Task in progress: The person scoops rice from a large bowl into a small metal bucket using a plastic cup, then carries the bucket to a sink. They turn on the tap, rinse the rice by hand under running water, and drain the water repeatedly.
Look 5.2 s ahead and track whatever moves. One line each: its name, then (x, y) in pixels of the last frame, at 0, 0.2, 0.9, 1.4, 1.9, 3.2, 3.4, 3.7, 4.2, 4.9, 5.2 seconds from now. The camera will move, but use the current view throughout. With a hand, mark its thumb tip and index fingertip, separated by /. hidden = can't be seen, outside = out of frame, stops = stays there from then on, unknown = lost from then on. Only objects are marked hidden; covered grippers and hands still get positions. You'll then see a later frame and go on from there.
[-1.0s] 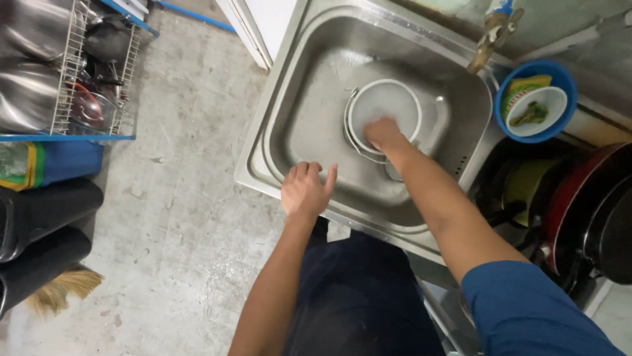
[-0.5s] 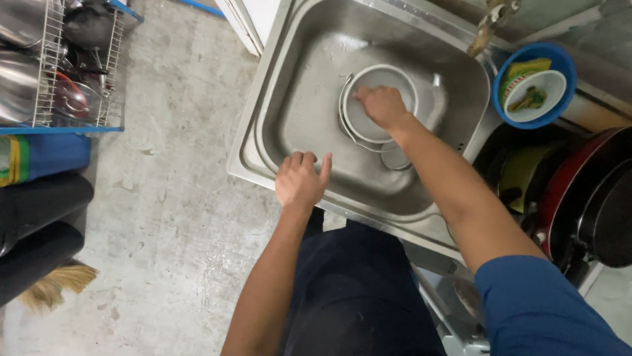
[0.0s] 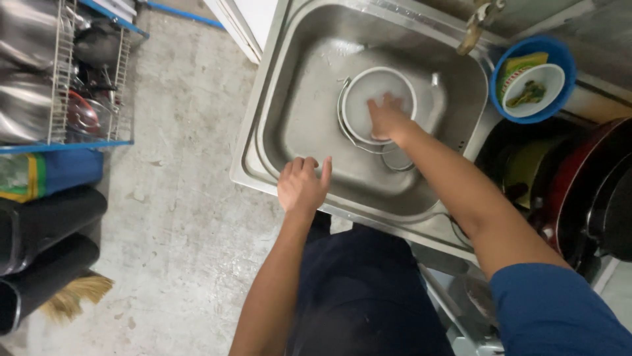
right hand: (374, 133)/(369, 102) (376, 125)/(374, 110) (355, 108)/(364, 101) (364, 122)/(360, 110) (367, 106)/(370, 100) (361, 107)/(371, 98) (356, 127)/(352, 94) (363, 128)/(355, 102) (364, 107)/(366, 98) (366, 122)/(360, 111) (371, 105)/(368, 100)

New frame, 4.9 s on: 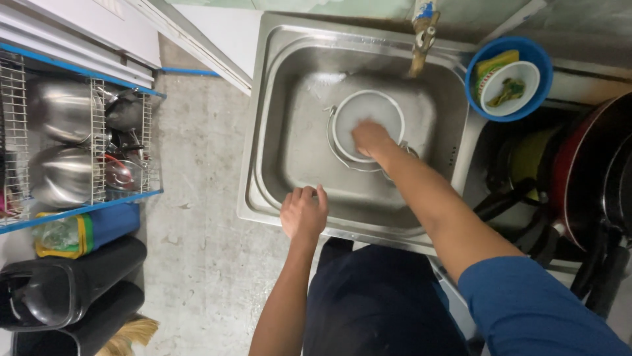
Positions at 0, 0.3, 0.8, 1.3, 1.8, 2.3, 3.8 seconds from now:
right hand: (360, 142)/(354, 132) (363, 125)/(361, 120) (368, 151)/(357, 117) (370, 141)/(373, 118) (350, 134)/(362, 121) (360, 147)/(353, 127) (364, 139)/(361, 133)

